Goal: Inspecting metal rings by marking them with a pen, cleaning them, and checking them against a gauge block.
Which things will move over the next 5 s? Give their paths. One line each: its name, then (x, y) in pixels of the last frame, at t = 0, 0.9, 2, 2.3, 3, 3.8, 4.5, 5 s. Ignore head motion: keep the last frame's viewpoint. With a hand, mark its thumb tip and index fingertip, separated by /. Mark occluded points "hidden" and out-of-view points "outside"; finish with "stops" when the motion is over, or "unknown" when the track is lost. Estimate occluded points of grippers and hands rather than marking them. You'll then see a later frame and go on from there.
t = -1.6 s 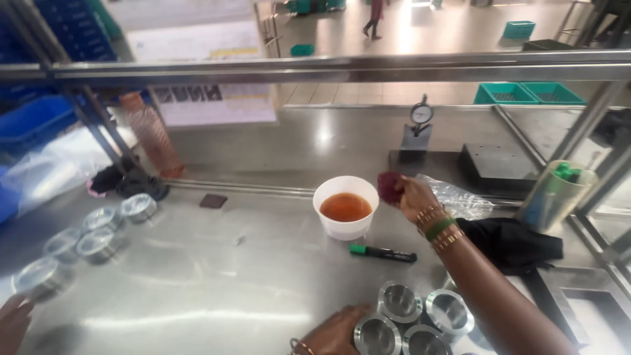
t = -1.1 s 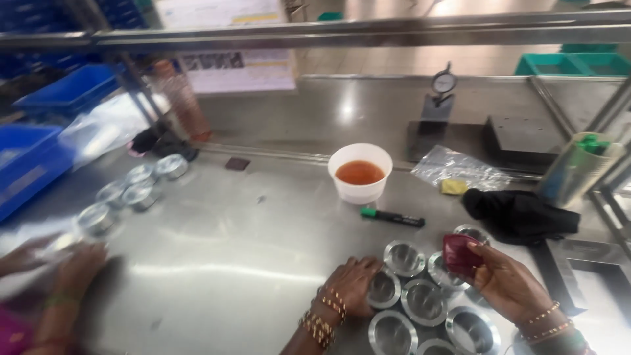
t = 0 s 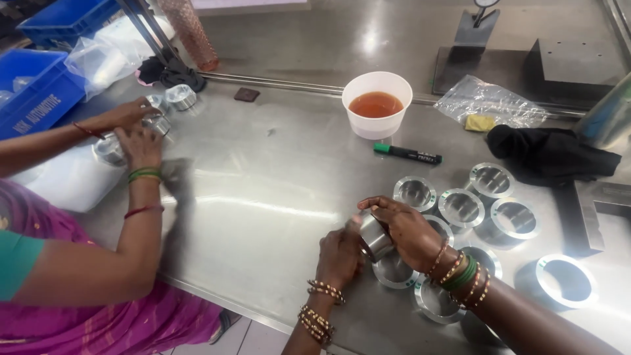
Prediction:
maroon cleaning pad: hidden (408, 213) (368, 245) (357, 254) (521, 215) (453, 227) (401, 236) (514, 204)
metal ring: (374, 235) (312, 223) (221, 168) stops
metal ring: (395, 268) (395, 268) (370, 255) (367, 252) (239, 216) stops
metal ring: (437, 232) (437, 232) (437, 232) (437, 232) (437, 232) (403, 241) (378, 235) (284, 161)
left hand: (362, 236)/(350, 234) (328, 231)/(305, 210) (373, 272)/(370, 234) (360, 255)/(343, 241) (352, 242)/(323, 193) (416, 270)/(398, 219) (381, 233)/(369, 216) (411, 216)/(397, 165)
right hand: (374, 210)/(358, 211) (421, 196)/(406, 190) (386, 249)/(359, 230) (381, 239)/(357, 230) (534, 202)/(517, 191) (420, 227)/(403, 220) (416, 225)/(405, 213) (527, 194)/(509, 189)

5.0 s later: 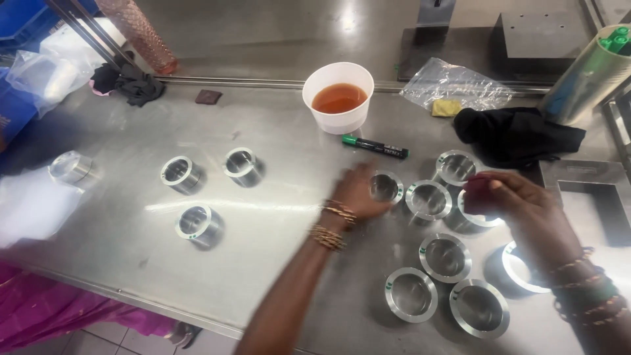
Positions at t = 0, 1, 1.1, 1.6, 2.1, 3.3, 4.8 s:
maroon cleaning pad: (482, 195) (397, 230) (389, 233) (495, 197) hidden (504, 219) (449, 242)
metal ring: (385, 187) (358, 237) (347, 234) (201, 180) stops
metal ring: (429, 199) (429, 199) (429, 199) (427, 205) (399, 227) (249, 169) (224, 153)
metal ring: (445, 257) (445, 257) (445, 257) (445, 257) (445, 257) (445, 257) (385, 241)
left hand: (384, 209)/(369, 157) (378, 247)/(352, 220) (362, 242)/(340, 214) (442, 231)/(410, 179) (400, 248)/(399, 207) (263, 184)/(232, 155) (407, 255)/(381, 212)
right hand: (495, 185)/(477, 179) (380, 231)/(362, 219) (407, 215)/(390, 207) (515, 191)/(497, 181) (416, 201)/(395, 199) (521, 201)/(502, 191) (457, 240)/(446, 221)

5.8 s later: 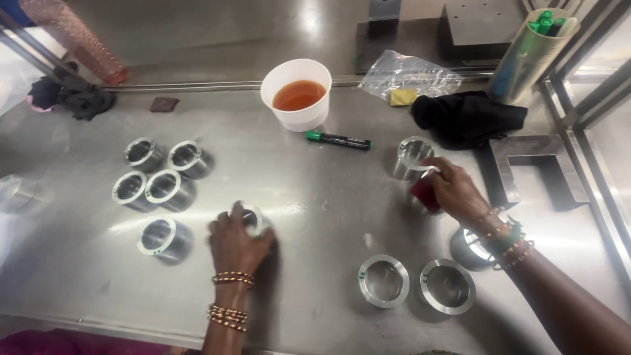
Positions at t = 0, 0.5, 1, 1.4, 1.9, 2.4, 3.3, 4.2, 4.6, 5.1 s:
maroon cleaning pad: (426, 192) (377, 189) (395, 175) (408, 164) (423, 153) (362, 192) (342, 232) (408, 189) (408, 190) (393, 203)
metal ring: (250, 221) (190, 220) stops
metal ring: (424, 203) (334, 218) (342, 228) (346, 231) (257, 172) (207, 163) stops
metal ring: (415, 156) (415, 156) (415, 156) (415, 156) (420, 170) (345, 220) (346, 227) (285, 196) (228, 188) (228, 188)
metal ring: (384, 281) (384, 281) (384, 281) (384, 281) (384, 281) (384, 281) (384, 281) (384, 281) (392, 284) (345, 242)
left hand: (279, 229)/(246, 201) (349, 241)/(319, 193) (351, 232)/(328, 221) (348, 211)/(340, 197) (275, 183)/(252, 159) (359, 244)/(327, 191) (329, 217)/(312, 209) (310, 207)/(282, 174) (395, 316)/(396, 254) (337, 241)/(328, 240)
right hand: (427, 175)/(416, 167) (378, 176)/(369, 171) (353, 206)/(339, 204) (362, 198)/(344, 194) (433, 134)/(426, 126) (367, 175)/(358, 166) (347, 195)/(330, 196) (415, 172)/(401, 169) (417, 179)/(407, 178) (350, 209)/(333, 216)

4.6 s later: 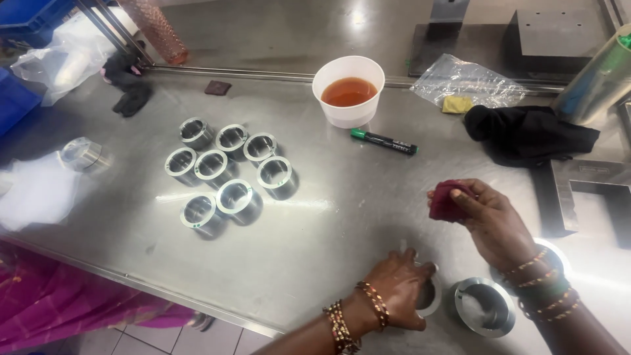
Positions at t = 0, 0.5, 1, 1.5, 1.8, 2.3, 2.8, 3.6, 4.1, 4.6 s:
maroon cleaning pad: (449, 201) (431, 212) (413, 224) (394, 235) (469, 186) (487, 218) hidden hidden (562, 211) (537, 228)
metal ring: (422, 293) (379, 243) (384, 239) (342, 237) (263, 234) stops
metal ring: (483, 307) (483, 307) (483, 307) (483, 307) (483, 307) (494, 316) (399, 248) (398, 245) (308, 166) (308, 166)
metal ring: (545, 261) (545, 261) (545, 261) (545, 261) (545, 261) (545, 261) (545, 261) (545, 261) (545, 261) (496, 251)
left hand: (420, 327)/(427, 265) (368, 243)/(360, 241) (389, 253)/(362, 224) (354, 245)/(337, 221) (356, 274)/(339, 216) (490, 345)/(487, 295) (407, 251)/(384, 232) (411, 244)/(389, 221) (442, 233)/(421, 180) (493, 289)/(483, 230)
right hand: (459, 191)/(448, 189) (386, 212)/(368, 218) (388, 218)/(369, 213) (406, 211)/(394, 198) (480, 174)/(466, 167) (496, 204)/(480, 195) (412, 222)/(390, 221) (416, 223)/(395, 220) (578, 195)/(563, 180) (536, 224)/(528, 208)

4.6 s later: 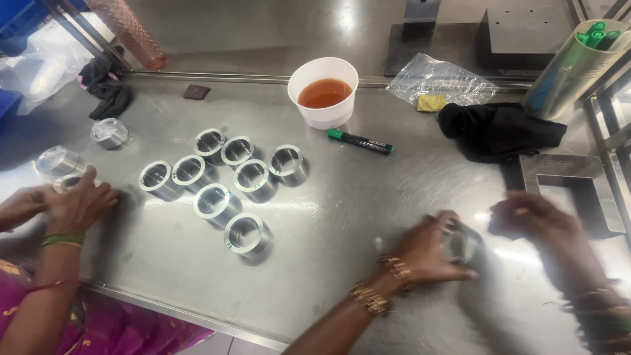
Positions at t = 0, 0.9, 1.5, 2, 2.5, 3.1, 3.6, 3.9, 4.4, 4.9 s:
maroon cleaning pad: (508, 218) (374, 259) (441, 177) (446, 154) stops
black cloth: (501, 130) (501, 130) (501, 130) (501, 130) (501, 130) (501, 130) (501, 130) (482, 132) (518, 182) (501, 240)
metal ring: (190, 172) (190, 172) (190, 172) (190, 172) (145, 143) hidden hidden hidden hidden hidden
metal ring: (210, 144) (210, 144) (210, 144) (210, 144) (160, 117) hidden hidden hidden hidden hidden
metal ring: (215, 204) (215, 204) (215, 204) (215, 204) (163, 173) hidden hidden hidden hidden hidden
metal ring: (238, 152) (238, 152) (238, 152) (238, 152) (199, 114) hidden hidden hidden hidden hidden
metal ring: (288, 163) (288, 163) (288, 163) (248, 178) (188, 145) hidden hidden hidden hidden hidden
metal ring: (458, 245) (370, 254) (288, 223) (227, 208) (149, 162) hidden hidden hidden hidden hidden
left hand: (469, 279)/(459, 222) (352, 232)/(342, 216) (322, 224)/(295, 202) (281, 224)/(262, 188) (216, 177)/(197, 148) unknown
right hand: (507, 214)/(499, 199) (387, 212)/(363, 219) (434, 170)/(432, 164) (247, 164)/(261, 138) (187, 124)/(208, 105) (530, 253)/(527, 235) (583, 233)/(597, 208) (481, 146)/(493, 109) (484, 192)/(467, 189) (556, 314)/(550, 264)

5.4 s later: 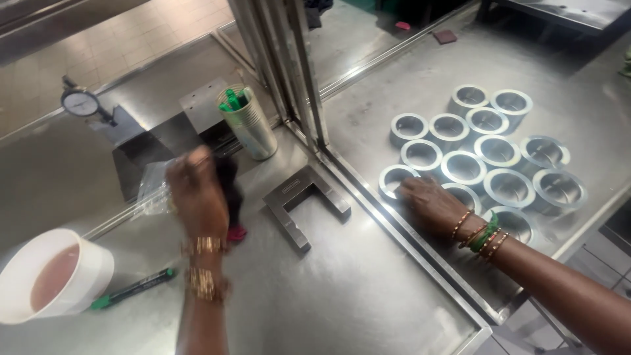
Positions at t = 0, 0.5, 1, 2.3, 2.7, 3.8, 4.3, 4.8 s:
metal ring: (398, 182) (368, 222) (311, 216) (285, 316) (224, 338) stops
metal ring: (459, 198) (459, 198) (459, 198) (329, 231) (312, 212) (220, 272) stops
metal ring: (421, 156) (421, 156) (421, 156) (421, 156) (421, 156) (316, 214) (315, 271) (234, 258)
metal ring: (463, 169) (463, 169) (463, 169) (463, 169) (463, 169) (463, 169) (415, 190) (313, 217)
left hand: (201, 164)/(197, 161) (241, 209)/(213, 204) (261, 238)/(245, 233) (323, 316)/(303, 313) (328, 234)/(311, 217) (335, 233)/(320, 212) (328, 303)/(314, 287) (257, 280)/(236, 269)
right hand: (413, 202)/(397, 191) (382, 246)/(385, 240) (324, 237)/(323, 235) (336, 257)/(346, 256) (332, 228)/(319, 214) (371, 208)/(365, 189) (417, 201)/(425, 198) (320, 238)/(324, 237)

